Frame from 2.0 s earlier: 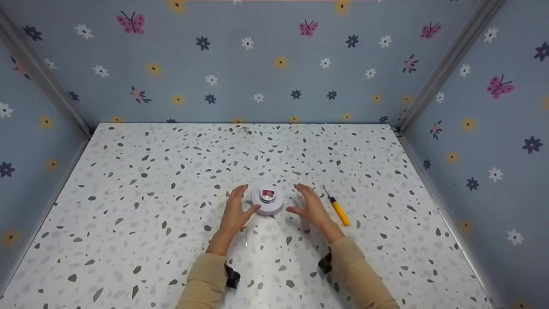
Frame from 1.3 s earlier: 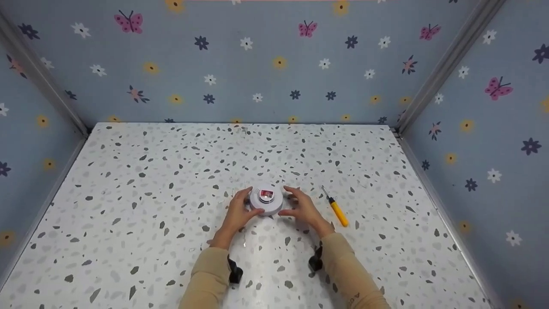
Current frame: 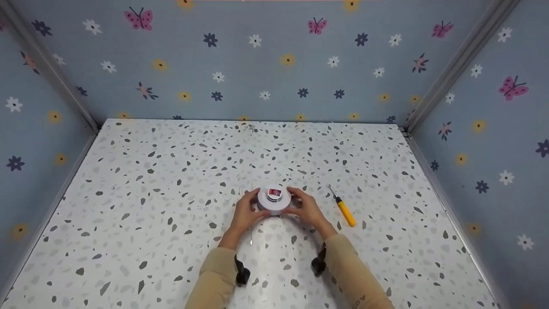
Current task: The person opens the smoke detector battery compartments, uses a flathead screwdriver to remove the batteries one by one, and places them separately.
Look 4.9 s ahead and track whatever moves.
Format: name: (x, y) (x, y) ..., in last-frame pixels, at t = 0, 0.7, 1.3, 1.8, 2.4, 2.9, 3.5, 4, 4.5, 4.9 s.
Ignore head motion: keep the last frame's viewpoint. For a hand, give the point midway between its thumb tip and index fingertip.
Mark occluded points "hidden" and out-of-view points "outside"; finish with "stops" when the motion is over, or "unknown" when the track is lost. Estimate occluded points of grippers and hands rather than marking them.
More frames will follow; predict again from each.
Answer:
round white smoke detector: (274, 200) (277, 201) (278, 201) (280, 202) stops
right hand: (278, 194) (282, 195) (284, 196) (286, 197) (286, 200) (288, 200) (289, 199) (290, 198) (292, 192) (291, 190)

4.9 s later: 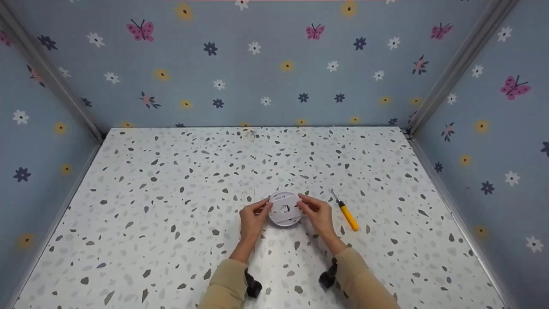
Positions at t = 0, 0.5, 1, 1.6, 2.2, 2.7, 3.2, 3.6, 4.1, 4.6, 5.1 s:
left hand: (265, 196) (267, 199) (268, 201) (269, 203) (270, 202) (270, 203) (270, 204) (271, 205) (270, 204) (272, 207) (272, 211)
right hand: (293, 195) (290, 198) (290, 198) (291, 201) (290, 200) (291, 200) (290, 201) (290, 200) (290, 200) (290, 198) (285, 204)

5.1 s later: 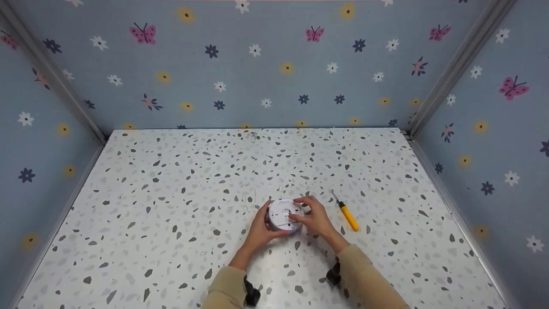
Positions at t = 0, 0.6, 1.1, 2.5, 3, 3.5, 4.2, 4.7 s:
right hand: (285, 204) (281, 212) (278, 216) (279, 217) (280, 218) (280, 218) (281, 215) (288, 210)

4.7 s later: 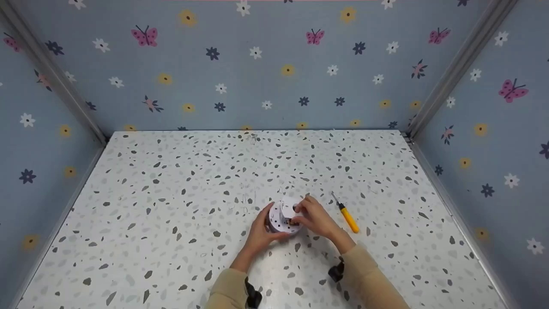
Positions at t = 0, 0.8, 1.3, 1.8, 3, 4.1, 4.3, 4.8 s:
white plastic cover plate: (292, 209) (313, 218) (318, 229) (319, 234) stops
right hand: (289, 212) (308, 223) (314, 231) (315, 234) (326, 228) (348, 219) stops

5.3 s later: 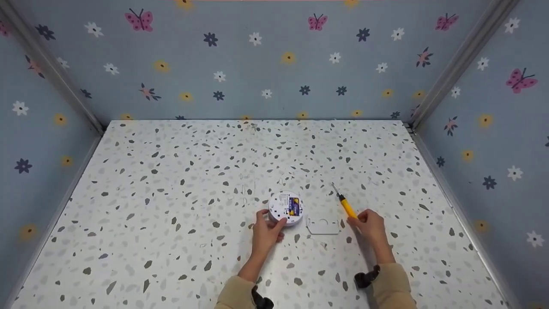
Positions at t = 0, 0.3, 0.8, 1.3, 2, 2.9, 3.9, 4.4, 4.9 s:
yellow-handled flathead screwdriver: (347, 205) (347, 205) (348, 204) (355, 200) (355, 201) (342, 211) (330, 213) (327, 211) (324, 207)
left hand: (271, 210) (269, 210) (268, 207) (267, 204) (267, 197) (268, 191) (274, 202) stops
right hand: (348, 214) (348, 215) (351, 211) (360, 202) (363, 199) (354, 207) (340, 207) (336, 202) (331, 197)

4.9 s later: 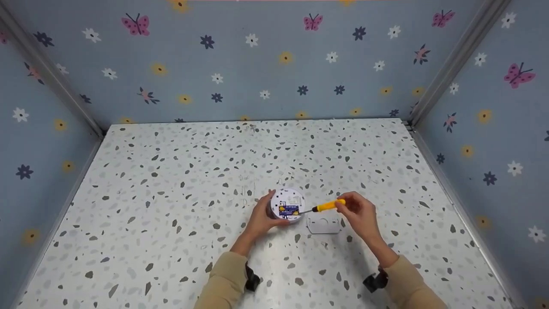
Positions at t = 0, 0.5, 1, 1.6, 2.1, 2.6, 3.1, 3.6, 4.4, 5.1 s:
yellow-handled flathead screwdriver: (323, 207) (320, 204) (316, 201) (309, 200) (308, 201) (313, 201) (319, 204) (322, 205) (326, 208) (328, 210)
right hand: (330, 196) (324, 192) (317, 189) (305, 188) (302, 189) (311, 188) (324, 191) (330, 194) (335, 199) (338, 202)

